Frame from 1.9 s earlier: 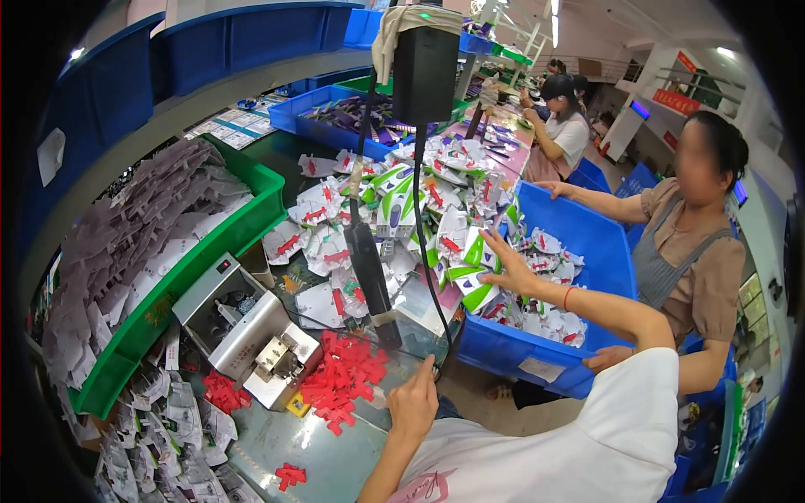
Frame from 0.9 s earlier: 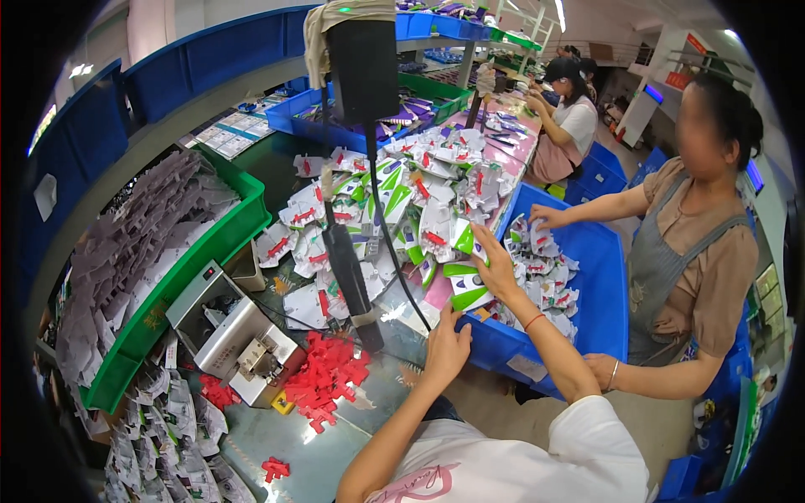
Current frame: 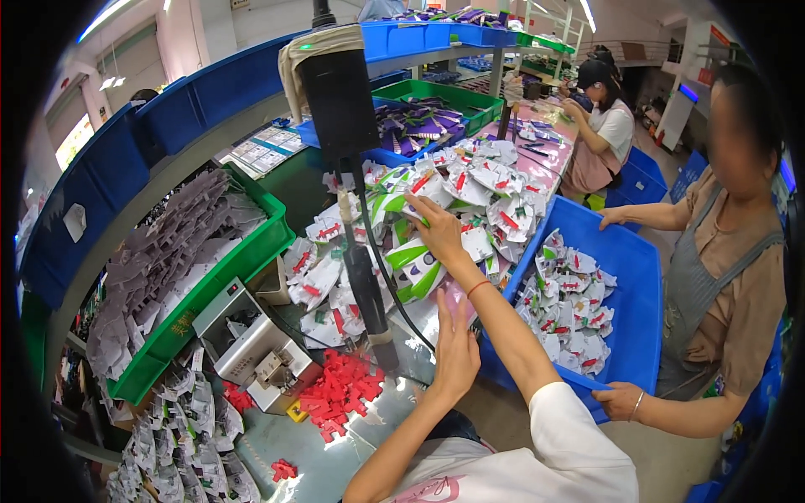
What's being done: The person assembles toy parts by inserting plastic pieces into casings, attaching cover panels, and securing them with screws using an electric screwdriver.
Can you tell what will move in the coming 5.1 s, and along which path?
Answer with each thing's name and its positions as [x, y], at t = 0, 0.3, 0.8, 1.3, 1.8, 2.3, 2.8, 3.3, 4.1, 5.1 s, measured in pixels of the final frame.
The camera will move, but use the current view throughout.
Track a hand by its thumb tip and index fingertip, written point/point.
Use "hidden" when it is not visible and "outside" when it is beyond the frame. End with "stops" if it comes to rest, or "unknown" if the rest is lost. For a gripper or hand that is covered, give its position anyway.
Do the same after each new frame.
left hand: [473, 337]/[454, 297] [462, 314]/[460, 275] [471, 302]/[488, 276] [485, 288]/[498, 268] [476, 271]/[483, 246] [476, 275]/[477, 245] [478, 303]/[483, 295] [484, 337]/[487, 327] [367, 454]/[365, 448] [242, 495]/[236, 494]
right hand: [413, 221]/[407, 199] [405, 231]/[393, 204] [505, 195]/[510, 192] [478, 184]/[487, 178] [435, 178]/[440, 175] [436, 175]/[435, 165] [460, 185]/[451, 168] [499, 128]/[497, 107] [364, 369]/[335, 368] [300, 416]/[290, 412]

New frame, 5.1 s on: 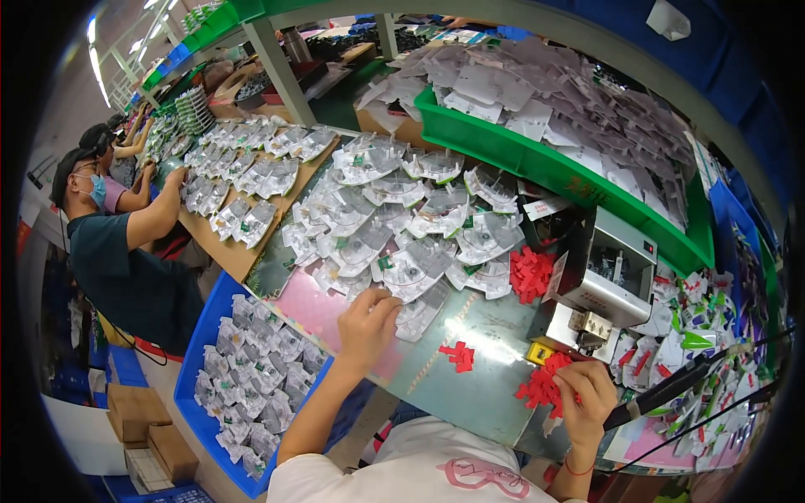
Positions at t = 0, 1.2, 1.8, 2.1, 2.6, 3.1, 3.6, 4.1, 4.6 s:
white and grey toy casing: [419, 312] [554, 431] [546, 415] [543, 408] [540, 409] [508, 387] [501, 378] [511, 389] [508, 390]
red plastic insert: hidden hidden hidden hidden hidden hidden [582, 415] [554, 418] [525, 405]
left hand: [396, 311]/[395, 305] [516, 449]/[528, 415] [534, 451]/[545, 426] [525, 445]/[533, 412] [518, 441]/[528, 427] [500, 420]/[501, 386] [491, 409]/[491, 375] [508, 420]/[500, 394] [506, 421]/[504, 402]
right hand: [558, 381]/[565, 375] [587, 432]/[601, 394] [559, 456]/[581, 441] [515, 451]/[534, 444] [513, 470]/[516, 466] [522, 463]/[525, 459] [569, 429]/[575, 421] [553, 439]/[558, 430] [531, 431]/[529, 420]

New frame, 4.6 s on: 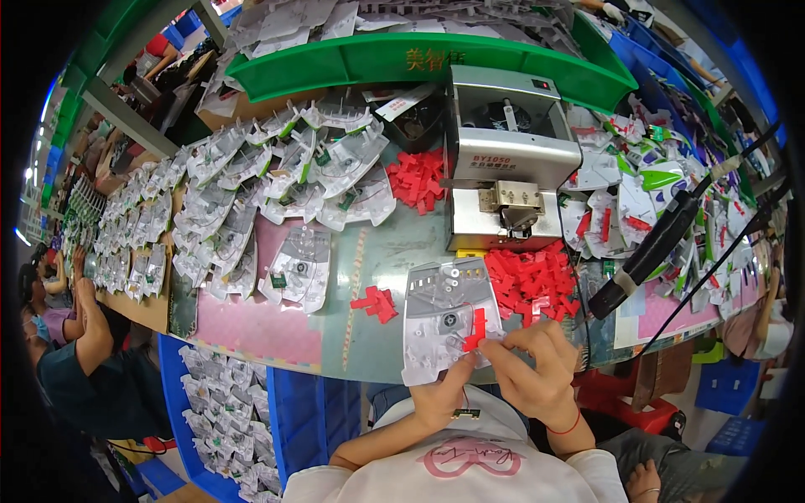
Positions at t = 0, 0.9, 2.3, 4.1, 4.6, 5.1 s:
white and grey toy casing: [449, 321] [452, 331] [459, 379] [463, 409] [432, 410] [442, 409]
red plastic insert: [475, 331] [467, 336] [458, 396] [452, 421] [426, 422] [436, 420]
red plastic insert: hidden hidden hidden hidden [384, 301] [427, 299]
small cluster of red plastic pieces: [375, 303] [375, 303] [375, 303] [375, 303] [378, 303] [424, 307]
left hand: [467, 358]/[455, 335] [465, 366]/[455, 344] [444, 397]/[442, 355] [441, 415]/[457, 384] [415, 417]/[428, 385] [422, 417]/[438, 381]
right hand: [502, 358]/[487, 346] [492, 372]/[481, 351] outside [562, 334]/[553, 330] [410, 318]/[381, 310] [444, 331]/[430, 310]

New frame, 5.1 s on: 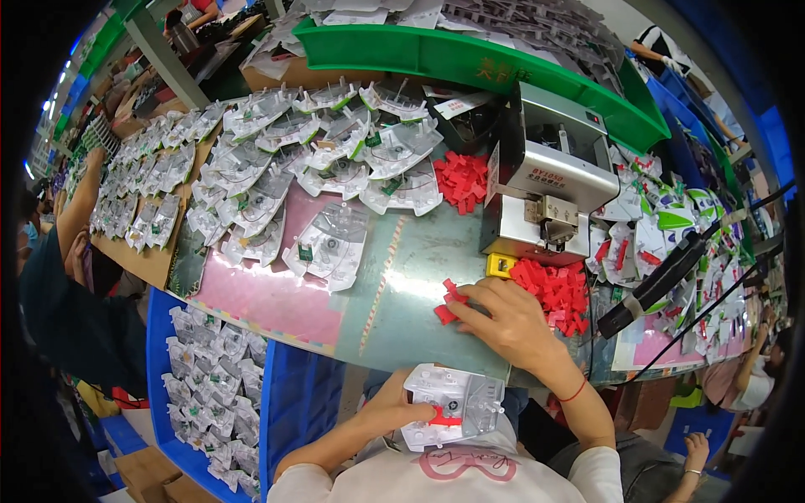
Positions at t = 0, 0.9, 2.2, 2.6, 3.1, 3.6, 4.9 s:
white and grey toy casing: [452, 407] [491, 390] [499, 360] [495, 345] [488, 340] [494, 340] [512, 324]
red plastic insert: [444, 417] [480, 404] [491, 371] [489, 356] [480, 357] [487, 353] [516, 339]
red plastic insert: [455, 297] [511, 376] [501, 351] [488, 327] [481, 328] [487, 323] [510, 311]
white cover panel: hidden hidden hidden hidden [610, 71] [624, 68] [555, 318]
left hand: [432, 413]/[449, 379] [475, 401]/[497, 365] [481, 361]/[496, 330] [477, 349]/[487, 322] [467, 351]/[474, 314] [472, 346]/[478, 311] [509, 330]/[514, 300]
right hand: [466, 330]/[458, 307] [520, 371]/[518, 363] [499, 345]/[495, 331] [586, 141]/[573, 108] [613, 89]/[617, 79] [642, 77]/[639, 76] [586, 334]/[582, 299]

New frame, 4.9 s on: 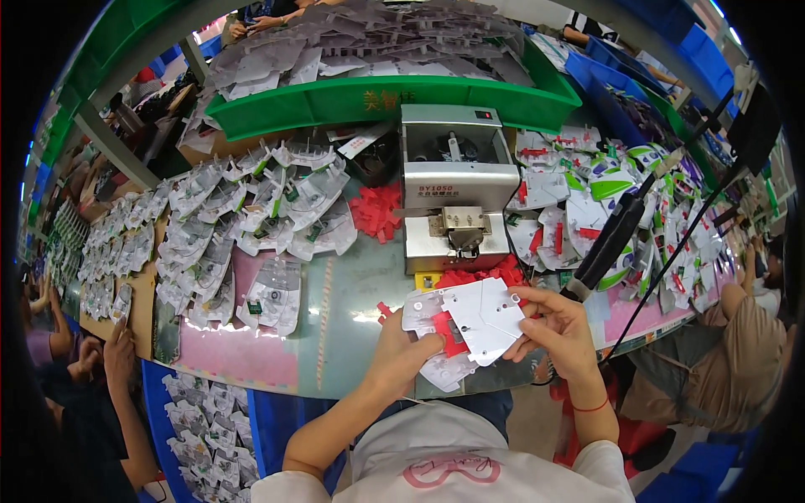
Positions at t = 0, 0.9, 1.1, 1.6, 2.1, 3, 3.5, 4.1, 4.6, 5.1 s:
black electric screwdriver: [610, 245] [610, 245] [610, 245] [610, 245] [610, 245] [610, 245] [610, 245] [604, 215] [577, 177] [591, 235]
white and grey toy casing: [447, 334] [487, 345] [487, 346] [485, 349] [470, 358] [450, 356] [445, 358] [435, 345] [412, 330] [416, 329]
red plastic insert: [454, 347] [484, 363] [484, 365] [482, 367] [461, 373] [438, 357] [431, 364] [424, 354] [403, 340] [410, 339]
red plastic insert: [441, 322] [478, 329] [479, 330] [478, 334] [459, 345] [436, 346] [429, 347] [419, 340] [397, 326] [403, 325]
white cover panel: [485, 319] [525, 340] [524, 340] [519, 342] [493, 353] [471, 349] [466, 353] [455, 337] [429, 318] [435, 317]
left hand: [442, 341]/[445, 311] [471, 354]/[484, 326] [473, 355]/[488, 329] [477, 355]/[489, 329] [455, 366]/[467, 334] [460, 364]/[453, 328] [455, 364]/[443, 327] [444, 353]/[434, 322] [422, 335]/[413, 308] [427, 334]/[417, 312]
right hand: [523, 328]/[511, 294] [550, 342]/[544, 326] [545, 342]/[544, 329] [547, 353]/[539, 332] [514, 376]/[498, 326] [468, 389]/[462, 328] [600, 302]/[625, 275] [538, 268]/[535, 256] [464, 220]/[469, 198] [465, 289]/[474, 281]

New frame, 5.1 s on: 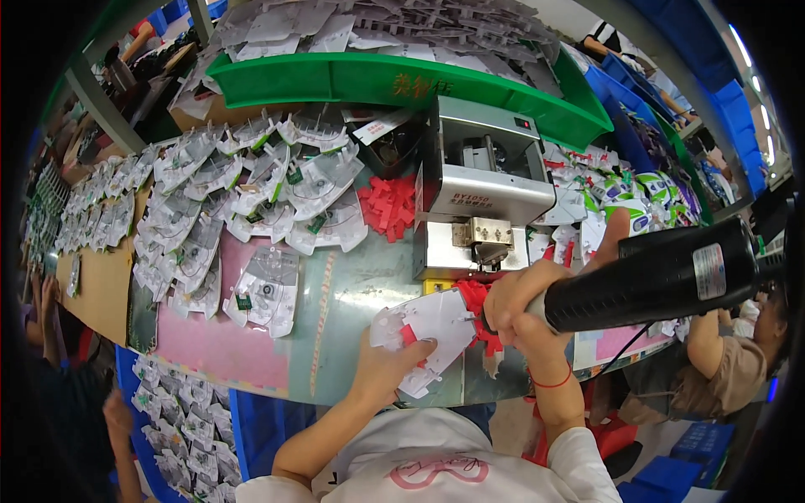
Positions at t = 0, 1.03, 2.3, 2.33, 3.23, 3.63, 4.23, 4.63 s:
black electric screwdriver: [635, 285] [647, 317] [611, 360] [616, 352] [621, 334] [607, 379] [630, 304] [597, 270]
white and grey toy casing: [421, 338] [438, 348] [459, 360] [459, 358] [441, 336] [451, 343] [441, 343] [460, 359]
red plastic insert: [414, 348] [429, 355] [453, 376] [453, 374] [438, 352] [446, 361] [434, 359] hidden
red plastic insert: [407, 333] [426, 338] [454, 348] [455, 346] [429, 326] [441, 331] [424, 340] hidden
white cover panel: [441, 327] [459, 338] [477, 359] [478, 357] [462, 324] [472, 333] [461, 331] [480, 351]
left hand: [433, 345]/[422, 320] [449, 356]/[444, 326] [474, 372]/[474, 339] [473, 373]/[471, 338] [454, 342]/[446, 312] [463, 345]/[457, 318] [453, 354]/[443, 325] [468, 374]/[477, 326]
right hand: [504, 319]/[508, 309] [530, 320]/[532, 302] [494, 389]/[563, 338] [499, 384]/[536, 353] [526, 377]/[613, 259] [505, 415]/[523, 397] [571, 345]/[575, 301] [564, 300]/[586, 272]

